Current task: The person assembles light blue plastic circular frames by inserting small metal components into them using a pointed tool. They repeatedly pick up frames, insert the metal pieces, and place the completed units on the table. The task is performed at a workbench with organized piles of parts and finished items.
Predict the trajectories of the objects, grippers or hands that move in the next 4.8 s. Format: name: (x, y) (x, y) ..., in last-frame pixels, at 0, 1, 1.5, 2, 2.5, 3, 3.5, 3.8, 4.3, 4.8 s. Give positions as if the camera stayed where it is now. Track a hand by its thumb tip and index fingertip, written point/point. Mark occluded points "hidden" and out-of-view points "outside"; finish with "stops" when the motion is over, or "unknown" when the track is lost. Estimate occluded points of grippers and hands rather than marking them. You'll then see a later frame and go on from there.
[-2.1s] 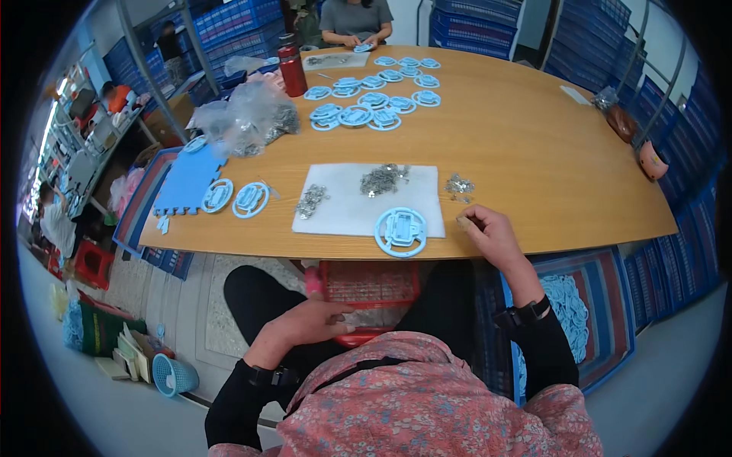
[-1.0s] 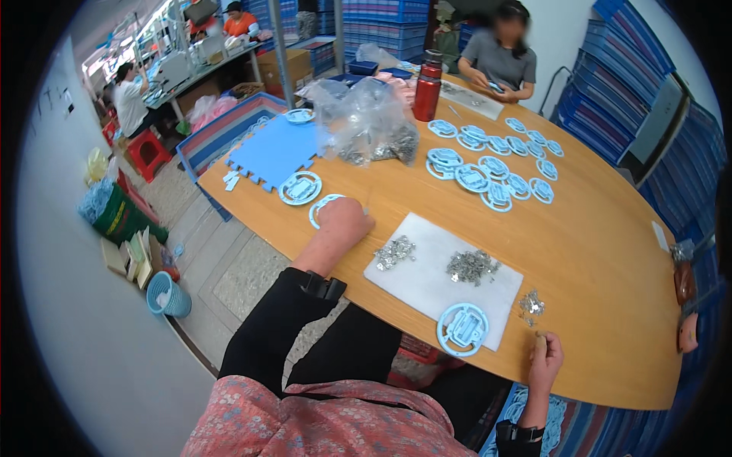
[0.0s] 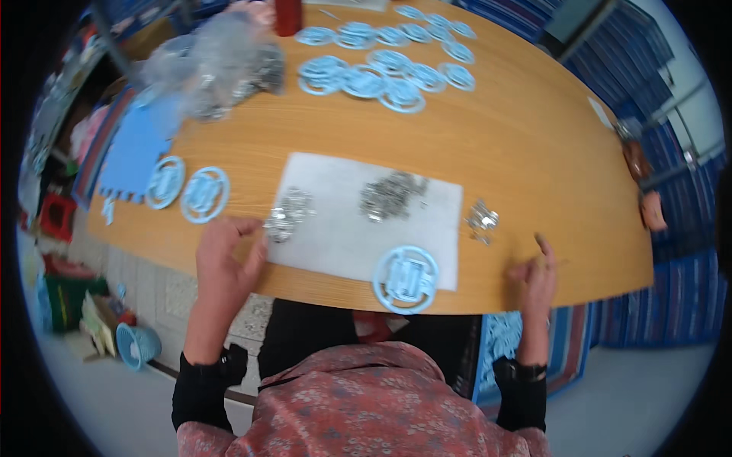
light blue plastic circular frame: (405, 280) (416, 275) (419, 253) (420, 259) (406, 268) stops
thin pointed metal tool: (549, 265) (461, 260) (485, 250) (484, 252) (482, 249) (447, 256) (437, 236) (444, 236) (441, 247) (417, 251)
left hand: (268, 245)/(255, 227) (405, 303)/(407, 239) (395, 257)/(391, 220) (390, 245)/(399, 231) (394, 246)/(397, 235) (402, 253)/(399, 236) stops
right hand: (540, 255)/(534, 239) (452, 265)/(446, 255) (450, 250)/(434, 248) (450, 254)/(435, 254) (463, 260)/(462, 255) (442, 270)/(443, 253) (428, 253)/(429, 251) (431, 251)/(431, 253) (444, 258)/(442, 244) (428, 264)/(434, 254)

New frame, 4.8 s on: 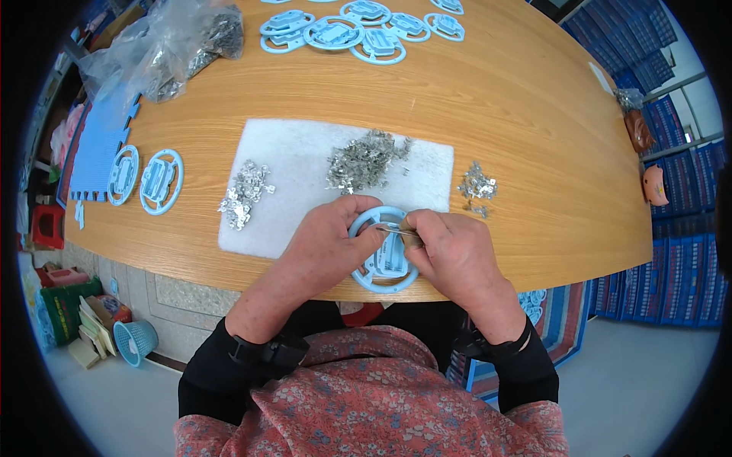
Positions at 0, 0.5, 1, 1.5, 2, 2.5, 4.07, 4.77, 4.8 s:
thin pointed metal tool: (397, 230) (406, 227) (411, 226) (421, 219) (400, 230) (400, 231) stops
right hand: (412, 243)/(418, 232) (414, 246)/(422, 225) (414, 241)/(418, 223) (422, 240)/(419, 216) (423, 249)/(410, 232) (430, 249)/(412, 233) (424, 246)/(409, 231) stops

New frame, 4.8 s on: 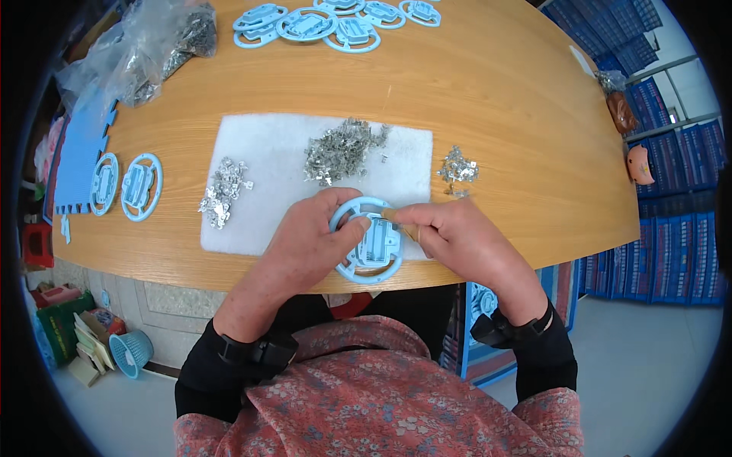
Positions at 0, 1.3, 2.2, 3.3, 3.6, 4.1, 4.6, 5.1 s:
light blue plastic circular frame: (367, 240) (378, 254) (349, 251) (346, 252) (350, 255) (347, 251) (350, 254) (353, 251)
thin pointed metal tool: (387, 219) (420, 214) hidden (378, 237) (378, 240) (384, 245) (411, 253) (438, 262)
left hand: (364, 224)/(360, 203) (367, 233)/(370, 208) (356, 233)/(387, 215) (352, 232)/(384, 216) (362, 230)/(401, 216) (355, 221)/(393, 211) (356, 226)/(396, 218) (363, 213)/(406, 218)
right hand: (408, 230)/(394, 219) (411, 233)/(399, 240) (388, 274)/(376, 239) (400, 266)/(387, 236) (399, 267)/(390, 241) (408, 261)/(394, 242) (404, 263)/(390, 245) (433, 272)/(440, 255)

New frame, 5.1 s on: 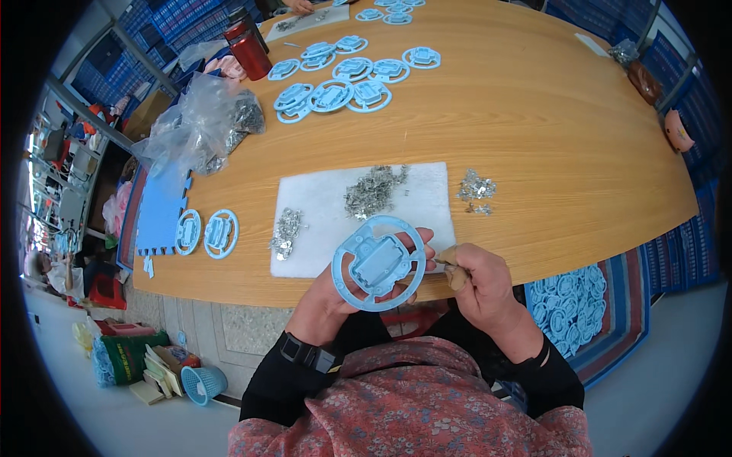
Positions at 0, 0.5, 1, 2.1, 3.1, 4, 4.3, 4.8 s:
light blue plastic circular frame: (379, 263) (412, 256) (508, 248) hidden hidden hidden hidden hidden
light blue plastic circular frame: (368, 97) (368, 97) (368, 97) (368, 97) (405, 109) (400, 227) (389, 249) (371, 261)
thin pointed metal tool: (444, 263) (437, 301) (558, 258) (507, 190) hidden (451, 217) (432, 253) (476, 213)
left hand: (377, 231)/(424, 235) (414, 227)/(445, 223) (481, 259)/(483, 245) (406, 283)/(411, 274) (388, 286)/(399, 278) (368, 229)/(381, 212) (361, 234)/(378, 224) (354, 236)/(369, 231)
right hand: (442, 272)/(442, 256) (423, 308)/(428, 280) (539, 268)/(529, 264) (507, 194)/(506, 185) (408, 117)/(417, 86) (439, 239)/(434, 232) (422, 270)/(419, 265) (480, 221)/(483, 210)

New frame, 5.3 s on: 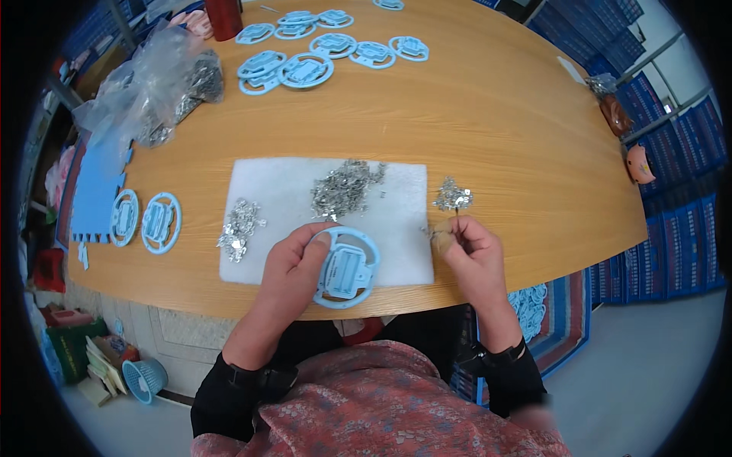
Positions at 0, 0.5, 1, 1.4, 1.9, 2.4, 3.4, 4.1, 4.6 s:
thin pointed metal tool: (457, 222) (373, 249) (365, 247) (371, 243) (365, 243) (364, 244) (365, 246) (359, 245) (354, 244)
left hand: (324, 236)/(337, 231) (326, 238)/(340, 234) (333, 240)/(340, 235) (347, 244)/(339, 233) (332, 235)/(336, 230) stops
right hand: (435, 239)/(437, 237) (374, 259)/(369, 243) (373, 264)/(373, 248) (383, 266)/(373, 241) (390, 268)/(375, 241) (389, 267)/(373, 249) (394, 266)/(374, 248) (384, 261)/(368, 247) (381, 259)/(367, 249)

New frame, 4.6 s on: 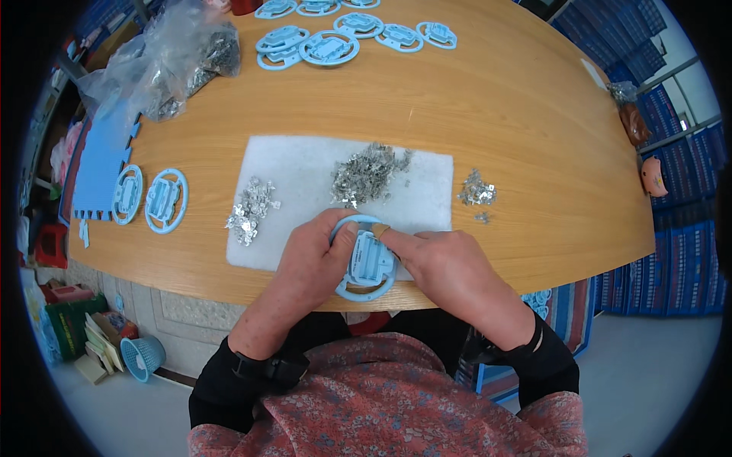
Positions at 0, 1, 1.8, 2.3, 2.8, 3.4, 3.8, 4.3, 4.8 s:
light blue plastic circular frame: (364, 258) (365, 255) (398, 285) (352, 266) (342, 267) (354, 274) (354, 272) (359, 264) (385, 288)
thin pointed metal tool: (375, 234) (387, 235) (420, 233) (411, 265) (399, 261) (384, 256) (377, 265) (404, 306) (429, 260)
left hand: (353, 227)/(359, 221) (354, 225)/(359, 220) (386, 268)/(400, 236) (367, 239)/(400, 228) (358, 249)/(392, 230) (363, 270)/(396, 222) (360, 252)/(403, 224) (368, 238)/(400, 211) (380, 288)/(386, 257)
right hand: (402, 252)/(388, 240) (417, 256)/(400, 241) (415, 254)/(411, 253) (409, 275)/(399, 246) (379, 296)/(359, 272) (402, 283)/(391, 255) (404, 286)/(387, 261) (372, 328)/(388, 292) (422, 285)/(414, 282)

